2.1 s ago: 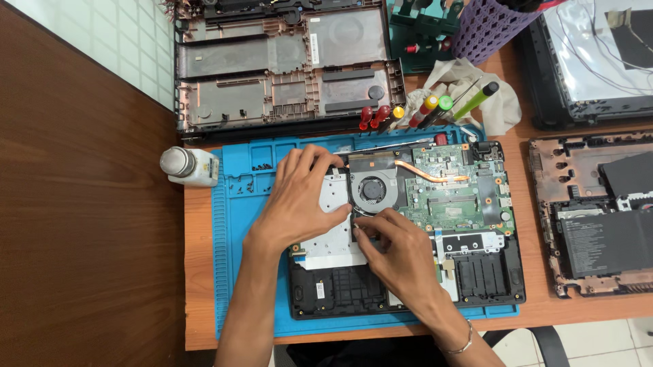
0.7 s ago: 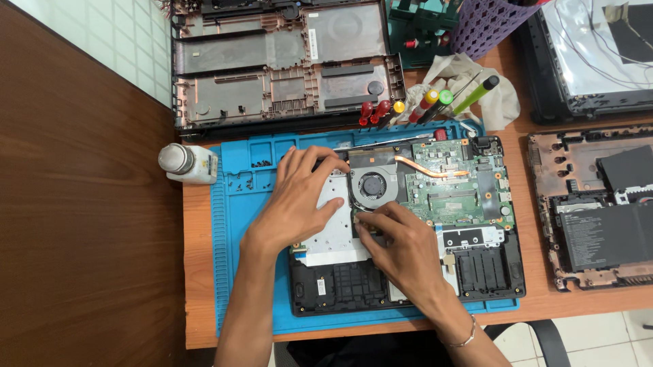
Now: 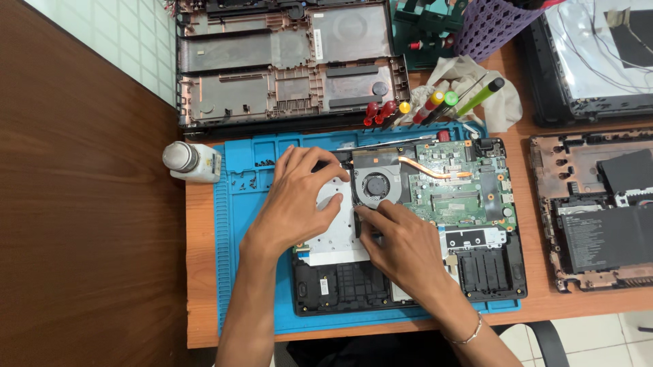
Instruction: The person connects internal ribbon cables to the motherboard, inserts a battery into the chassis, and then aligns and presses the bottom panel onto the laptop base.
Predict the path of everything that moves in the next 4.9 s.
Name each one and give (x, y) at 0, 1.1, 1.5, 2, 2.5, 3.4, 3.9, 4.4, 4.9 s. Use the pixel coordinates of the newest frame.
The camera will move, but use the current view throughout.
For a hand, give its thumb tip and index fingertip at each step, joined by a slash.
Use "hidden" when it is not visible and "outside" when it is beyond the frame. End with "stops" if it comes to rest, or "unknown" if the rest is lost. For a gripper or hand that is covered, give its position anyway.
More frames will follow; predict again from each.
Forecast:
left hand: (338, 197)/(343, 182) (327, 185)/(335, 171) (328, 184)/(338, 170) (356, 229)/(355, 214) (357, 221)/(355, 213) stops
right hand: (365, 227)/(359, 210) (353, 228)/(354, 212) (360, 223)/(360, 213) (376, 221)/(376, 212) stops

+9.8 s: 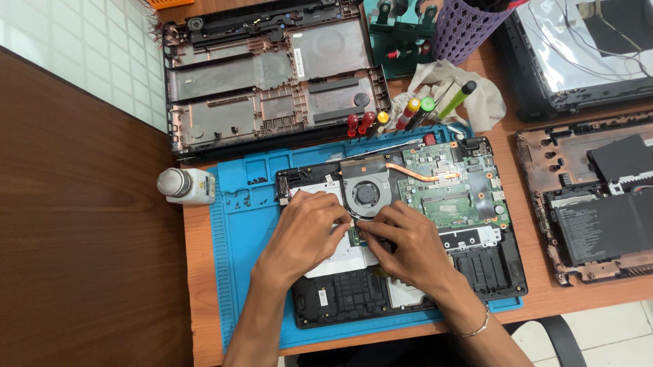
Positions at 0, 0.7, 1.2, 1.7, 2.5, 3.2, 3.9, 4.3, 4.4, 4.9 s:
left hand: (348, 226)/(345, 222) (347, 228)/(346, 224) (347, 227)/(345, 222) (346, 227)/(345, 221) (346, 228)/(344, 223) (354, 238)/(340, 238) stops
right hand: (367, 237)/(360, 223) (367, 238)/(360, 224) (367, 238)/(360, 224) (367, 238)/(360, 225) (368, 236)/(362, 224) (364, 222)/(356, 217) (366, 217)/(348, 217) (367, 216)/(348, 219) stops

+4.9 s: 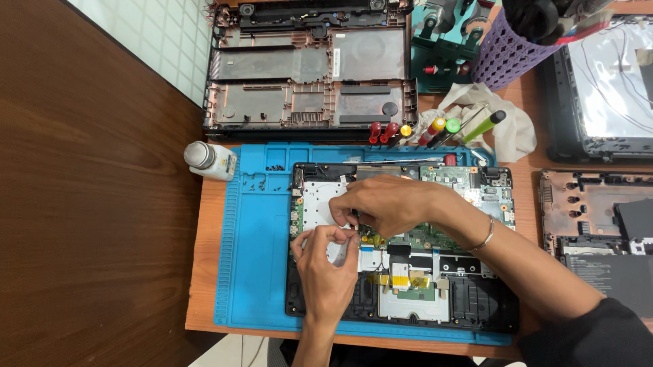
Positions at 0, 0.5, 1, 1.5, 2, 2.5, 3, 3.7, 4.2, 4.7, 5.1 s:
right hand: (377, 223)/(352, 223) (368, 221)/(349, 221) (368, 218)/(348, 220) (365, 219)/(348, 219) (362, 214)/(343, 213) (362, 214)/(344, 210) (355, 219)/(342, 211) (360, 214)/(342, 209) (364, 213)/(341, 208) (358, 218)/(342, 209) (358, 215)/(340, 208)

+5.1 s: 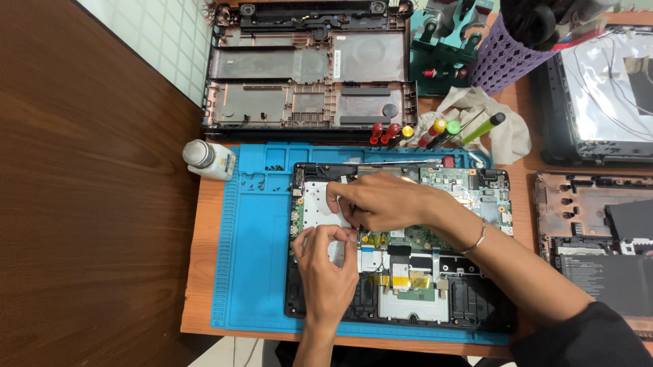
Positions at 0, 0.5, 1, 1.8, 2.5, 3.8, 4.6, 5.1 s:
thin fan cable with connector: (356, 228) (357, 228) (357, 229) (357, 227) (365, 218) stops
left hand: (353, 235)/(344, 237) (354, 236)/(345, 239) (353, 236)/(344, 239) (352, 237)/(346, 239) (351, 237)/(343, 239) (352, 242)/(354, 239) (347, 243)/(346, 239) (286, 223)/(303, 194)
right hand: (360, 214)/(341, 207) (364, 214)/(341, 206) (364, 214)/(343, 206) (363, 214)/(340, 206) (387, 215)/(361, 201) (412, 230)/(396, 208) (413, 234)/(406, 215) (418, 231)/(410, 214)

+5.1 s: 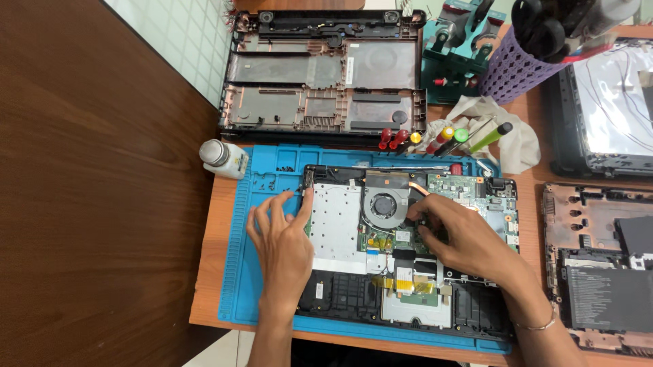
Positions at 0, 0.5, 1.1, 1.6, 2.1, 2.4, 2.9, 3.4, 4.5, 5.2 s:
black laptop battery: (614, 299) (614, 299) (614, 299) (616, 301) (627, 301) (615, 280) (519, 257) (429, 267) (407, 280) (408, 281)
left hand: (293, 221)/(311, 193) (361, 219)/(365, 202) (496, 259)/(493, 250) (589, 304)/(585, 275) (602, 292)/(598, 259) (598, 259)/(608, 230) (473, 232)/(477, 203) (371, 253)/(370, 228) (344, 272)/(341, 246) (350, 274)/(342, 247)
right hand: (423, 235)/(415, 217) (452, 236)/(451, 214) (594, 283)/(603, 262) outside outside outside outside (548, 300)/(557, 269) (509, 304)/(519, 271) (507, 301)/(516, 270)

